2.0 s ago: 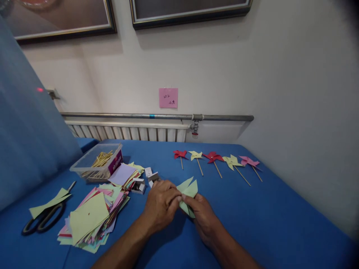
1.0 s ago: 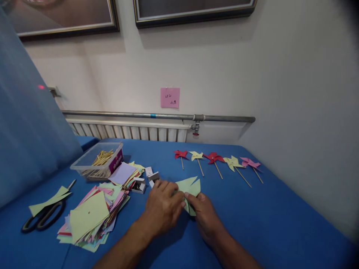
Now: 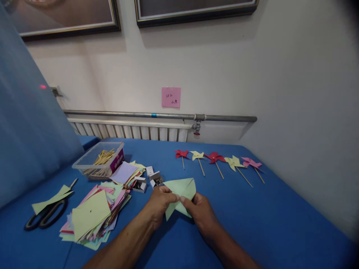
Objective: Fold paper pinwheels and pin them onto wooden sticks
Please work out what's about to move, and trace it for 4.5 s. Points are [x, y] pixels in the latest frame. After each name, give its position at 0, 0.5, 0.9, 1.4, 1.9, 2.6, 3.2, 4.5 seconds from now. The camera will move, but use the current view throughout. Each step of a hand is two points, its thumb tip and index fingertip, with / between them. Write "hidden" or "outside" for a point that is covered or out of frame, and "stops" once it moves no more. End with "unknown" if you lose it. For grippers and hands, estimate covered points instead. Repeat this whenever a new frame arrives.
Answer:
light green paper pinwheel: [179, 195] [179, 195] [173, 189] [176, 186] [181, 187] [185, 192] [186, 193] [185, 196]
left hand: [180, 198]/[178, 196] [183, 199]/[184, 196] [178, 186]/[179, 189] [181, 183]/[180, 183] [176, 181]/[177, 182] [174, 185]/[175, 190] [179, 192]/[183, 195] [178, 194]/[182, 199]
right hand: [176, 196]/[175, 193] [177, 196]/[174, 195] [189, 188]/[180, 187] [176, 188]/[177, 179] [181, 186]/[180, 183] [181, 191]/[179, 188] [182, 192]/[181, 190] [179, 193]/[176, 188]

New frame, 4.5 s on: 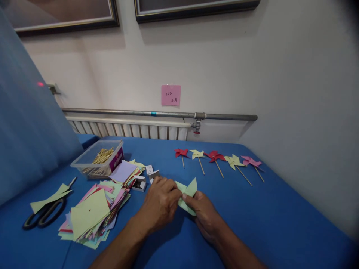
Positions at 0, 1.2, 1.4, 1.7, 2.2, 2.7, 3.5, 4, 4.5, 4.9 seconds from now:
light green paper pinwheel: [185, 195] [184, 192] [181, 196] [181, 196] [183, 193] [191, 187] [190, 188] [188, 189] [186, 190] [184, 193]
left hand: [177, 193]/[181, 198] [176, 185]/[174, 188] [184, 195]/[181, 193] [183, 197]/[182, 194] [169, 184]/[168, 186] [164, 189]/[166, 193] [163, 187]/[166, 189] [160, 190]/[164, 192] [171, 189]/[173, 195] [176, 193]/[179, 199]

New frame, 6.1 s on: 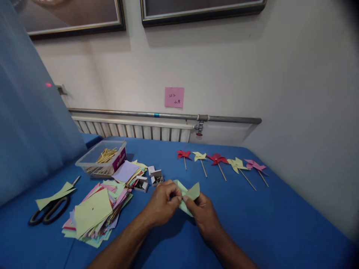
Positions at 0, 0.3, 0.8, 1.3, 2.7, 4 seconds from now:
right hand: [181, 194]/[181, 196] [181, 193]/[182, 194] [182, 194]/[184, 197] [182, 195]/[186, 199] [179, 196]/[187, 202] [183, 195]/[186, 195]

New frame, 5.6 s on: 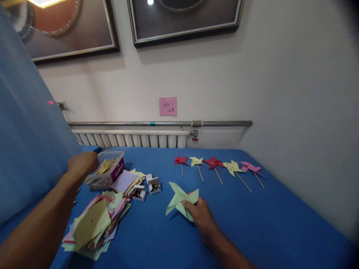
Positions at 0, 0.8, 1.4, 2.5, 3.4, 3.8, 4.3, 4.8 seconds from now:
light green paper pinwheel: [182, 200] [200, 184] [193, 188] [186, 197] stops
left hand: [101, 157]/[98, 162] [170, 200]/[172, 206] [169, 209]/[170, 212] [177, 201]/[177, 204] [174, 201]/[177, 206] stops
right hand: [181, 198]/[183, 198] [195, 185]/[200, 186] [189, 187]/[194, 190] [185, 194]/[187, 193] [182, 197]/[185, 197] stops

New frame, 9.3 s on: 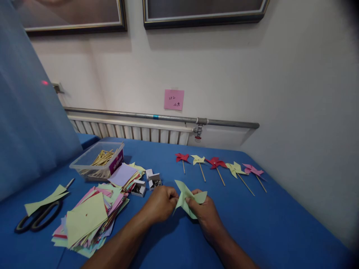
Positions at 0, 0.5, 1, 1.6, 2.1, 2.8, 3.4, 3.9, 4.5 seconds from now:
light green paper pinwheel: [187, 198] [187, 198] [187, 197] [187, 198] [187, 198] [176, 177] [171, 173] [173, 172] [200, 158]
small metal thumbtack: hidden hidden hidden hidden hidden [176, 178] [172, 173] [173, 172] [200, 158]
thin wooden stick: hidden hidden hidden hidden hidden [169, 200] [174, 195] [176, 194] [203, 176]
left hand: [174, 199]/[178, 205] [174, 199]/[177, 205] [174, 199]/[178, 205] [174, 199]/[177, 205] [175, 200]/[178, 206] [179, 185]/[174, 188] [177, 183]/[173, 188] [177, 183]/[173, 188] [185, 207]/[186, 212]
right hand: [183, 195]/[189, 199] [184, 195]/[189, 198] [185, 195]/[187, 194] [185, 195]/[186, 195] [185, 195]/[186, 195] [185, 191]/[183, 198] [171, 207]/[177, 211] [174, 207]/[178, 211] [202, 183]/[202, 188]

